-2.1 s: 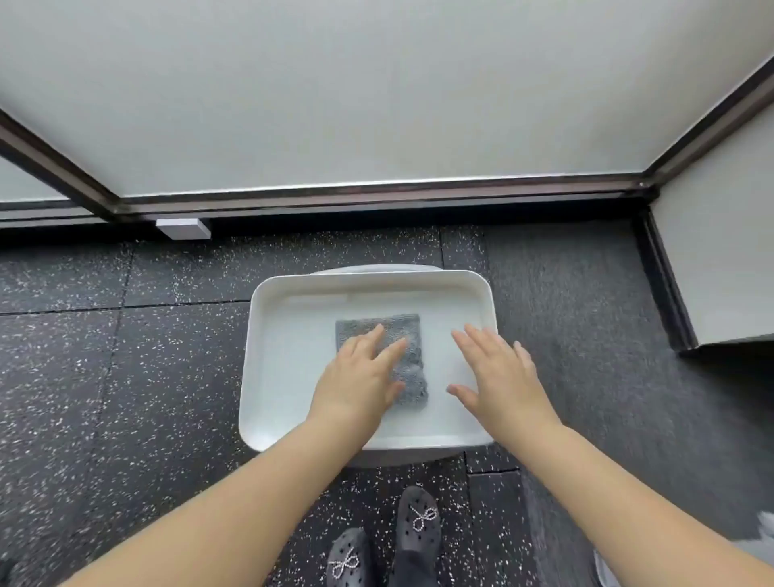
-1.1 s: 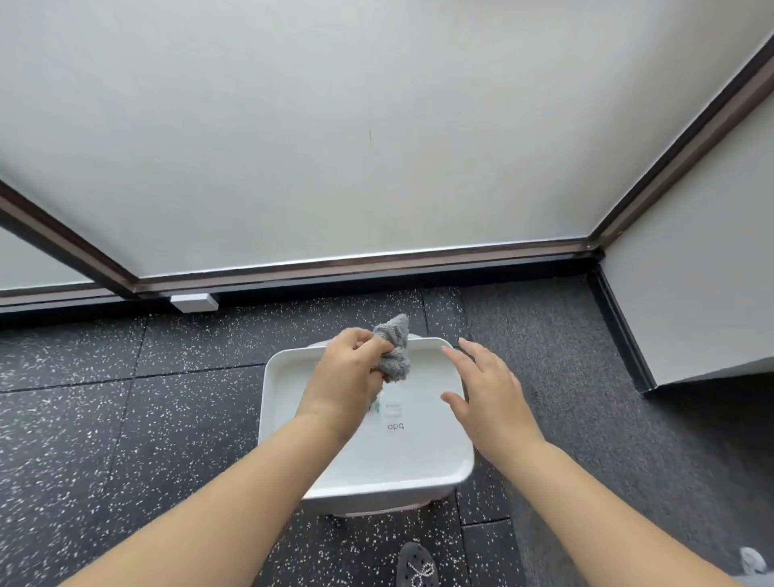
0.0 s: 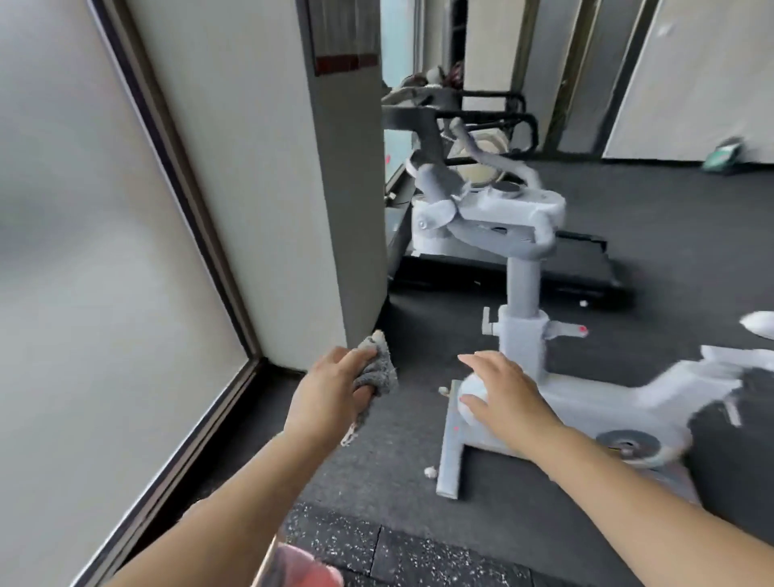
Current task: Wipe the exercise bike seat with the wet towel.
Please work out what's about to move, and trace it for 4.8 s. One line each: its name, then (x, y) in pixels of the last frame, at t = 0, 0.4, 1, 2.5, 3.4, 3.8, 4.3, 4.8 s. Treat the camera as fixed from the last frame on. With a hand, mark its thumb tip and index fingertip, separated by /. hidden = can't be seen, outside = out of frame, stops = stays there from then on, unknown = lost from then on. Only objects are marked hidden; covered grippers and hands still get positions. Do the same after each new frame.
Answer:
small grey towel: (375, 373) (746, 379) outside outside outside outside outside outside
left hand: (369, 385)/(376, 344) (725, 398)/(735, 349) outside outside outside outside outside outside/(754, 305)
right hand: (463, 394)/(460, 354) outside outside outside outside outside outside outside

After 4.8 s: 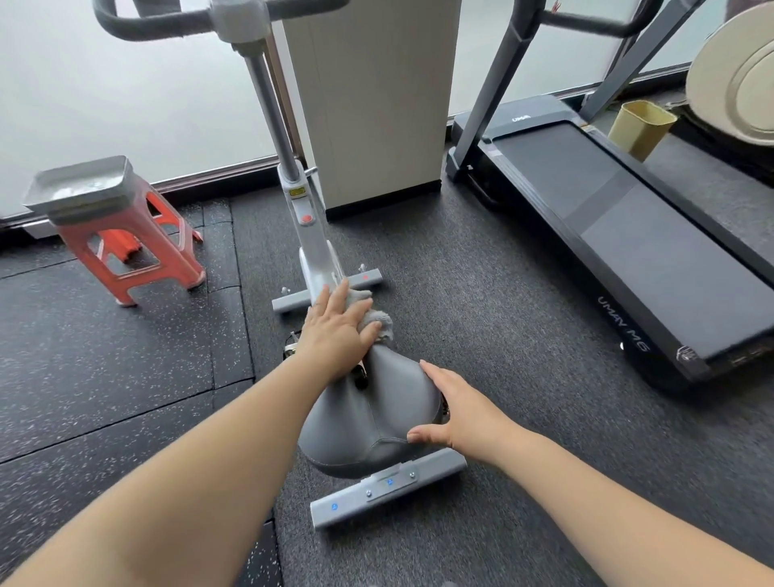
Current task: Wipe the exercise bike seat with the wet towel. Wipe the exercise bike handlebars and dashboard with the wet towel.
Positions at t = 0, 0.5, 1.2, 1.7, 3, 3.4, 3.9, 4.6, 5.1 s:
small grey towel: (366, 317) (346, 360) (354, 377) (385, 435) (303, 344) (342, 330) (331, 410) (551, 266) (604, 137)
left hand: (376, 322)/(369, 296) (348, 376)/(336, 338) (365, 390)/(362, 367) (388, 464)/(389, 428) (303, 356)/(300, 362) (353, 347)/(335, 312) (351, 440)/(350, 404) (514, 218)/(542, 241) (608, 132)/(585, 130)
right hand: (406, 435)/(422, 357) (406, 434)/(424, 359) (418, 441)/(423, 367) (445, 454)/(431, 387) (424, 425)/(417, 362) (423, 426)/(416, 364) (438, 420)/(428, 363) (575, 246)/(575, 233) (623, 148)/(606, 116)

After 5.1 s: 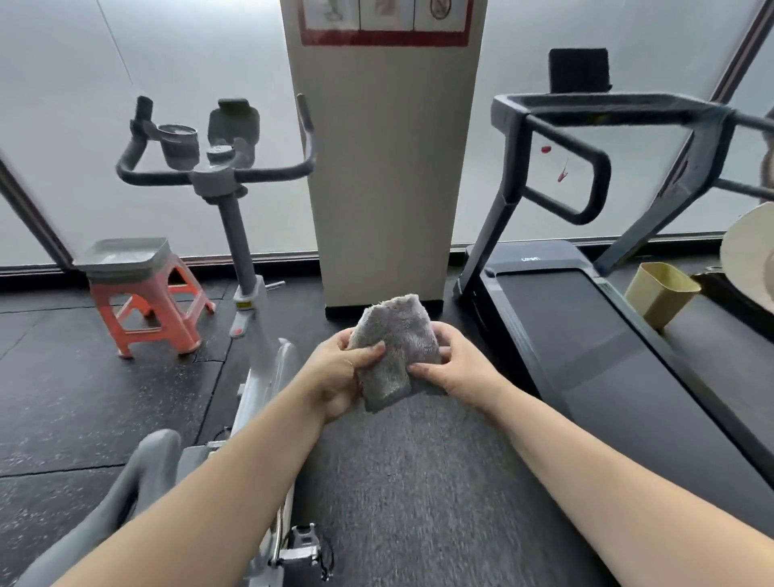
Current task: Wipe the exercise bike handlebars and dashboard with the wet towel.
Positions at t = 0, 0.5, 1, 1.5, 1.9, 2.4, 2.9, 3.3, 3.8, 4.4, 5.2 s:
small grey towel: (395, 351) (391, 267) (362, 189) (307, 150) (275, 114) (310, 115) (308, 129) (300, 118) (313, 133) (314, 126) (312, 162)
left hand: (387, 351)/(387, 338) (384, 256)/(388, 226) (355, 172)/(353, 179) (303, 135)/(303, 135) (269, 102)/(272, 101) (305, 96)/(299, 92) (303, 128)/(303, 121) (294, 102)/(283, 92) (314, 134)/(318, 130) (318, 136)/(320, 136) (307, 162)/(321, 153)
right hand: (404, 368)/(413, 329) (398, 245)/(380, 191) (368, 170)/(371, 172) (324, 134)/(324, 135) (318, 110)/(315, 109) (317, 103)/(305, 103) (319, 103)/(307, 106) (319, 104)/(307, 104) (321, 111)/(309, 109) (338, 120)/(330, 115) (316, 135)/(314, 128)

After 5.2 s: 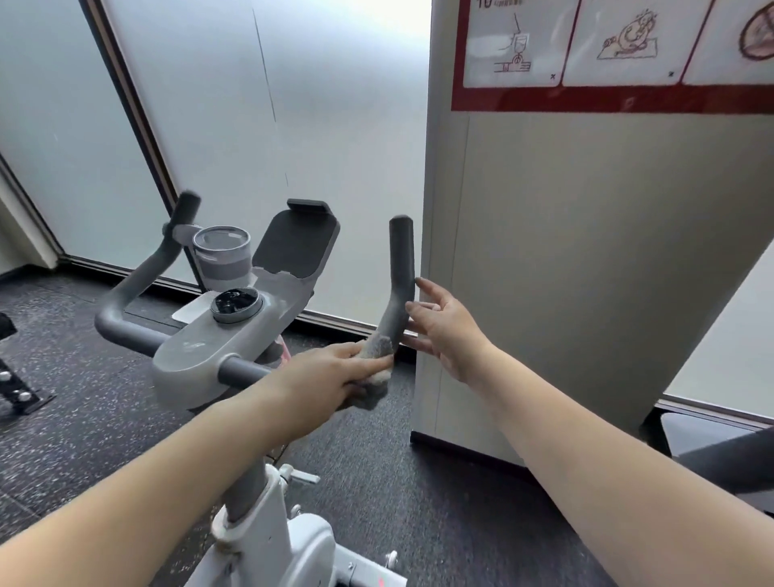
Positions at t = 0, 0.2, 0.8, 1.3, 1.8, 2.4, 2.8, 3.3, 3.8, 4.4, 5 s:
small grey towel: (371, 376) (330, 393) (343, 394) (283, 368) (284, 390) (202, 329) (213, 343) (209, 338) (234, 281) (208, 269) (252, 294)
left hand: (360, 377)/(399, 357) (309, 399)/(354, 393) (330, 409)/(362, 364) (274, 361)/(304, 334) (274, 391)/(311, 351) (186, 330)/(220, 302) (206, 346)/(226, 324) (200, 338)/(222, 322) (228, 283)/(243, 263) (208, 279)/(217, 271) (229, 295)/(258, 291)
right hand: (406, 305)/(410, 281) (400, 315)/(412, 287) (364, 340)/(401, 309) (362, 357)/(400, 309) (363, 353)/(399, 308) (292, 325)/(300, 293) (238, 324)/(256, 274) (228, 331)/(250, 275) (232, 324)/(238, 300) (227, 324)/(246, 292) (225, 325)/(238, 298)

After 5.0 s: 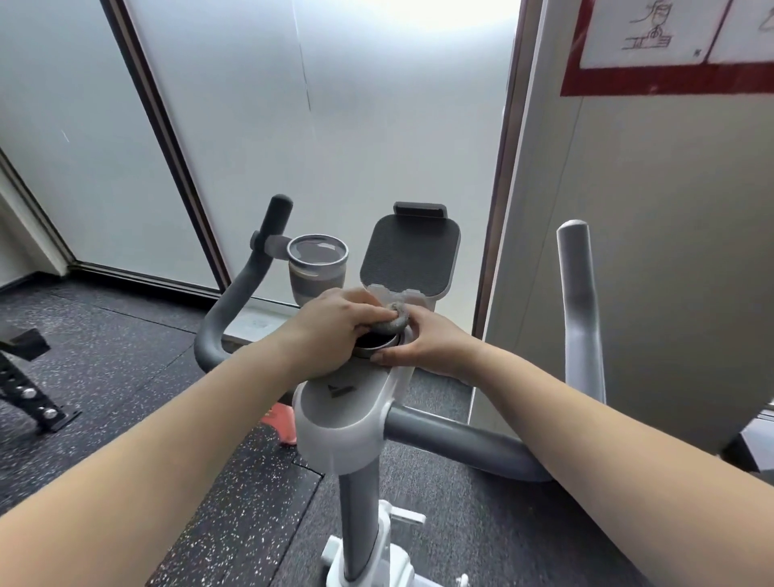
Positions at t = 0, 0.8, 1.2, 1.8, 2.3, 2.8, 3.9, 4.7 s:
small grey towel: (389, 320) (392, 329) (356, 333) (298, 359) (235, 340) (273, 362) (226, 276) (266, 227)
left hand: (363, 322)/(395, 316) (368, 323)/(401, 323) (323, 336)/(364, 329) (300, 366)/(308, 332) (228, 356)/(251, 340) (267, 368)/(277, 350) (229, 270)/(237, 273) (253, 214)/(247, 185)
right hand: (368, 361)/(369, 324) (372, 360)/(379, 323) (376, 360)/(376, 322) (331, 276)/(317, 253) (323, 276)/(311, 259) (311, 253)/(296, 233) (298, 233)/(292, 206) (312, 243)/(292, 213)

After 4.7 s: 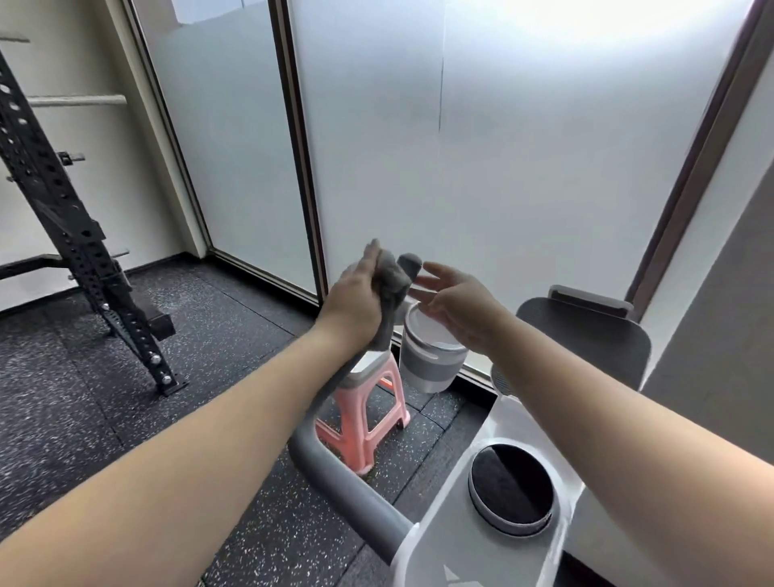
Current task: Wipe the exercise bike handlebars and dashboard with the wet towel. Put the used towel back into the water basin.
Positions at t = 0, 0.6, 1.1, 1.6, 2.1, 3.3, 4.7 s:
small grey towel: (388, 290) (367, 335) (400, 289) (318, 390) (346, 362) (400, 533) hidden
left hand: (378, 276)/(377, 240) (350, 308)/(366, 294) (409, 286)/(395, 263) (339, 374)/(328, 373) (352, 374)/(327, 358) (399, 522)/(426, 535) unknown
right hand: (436, 317)/(418, 274) (443, 307)/(428, 269) (419, 361)/(439, 284) (416, 355)/(436, 283) (435, 332)/(453, 287) (679, 571)/(662, 495) unknown

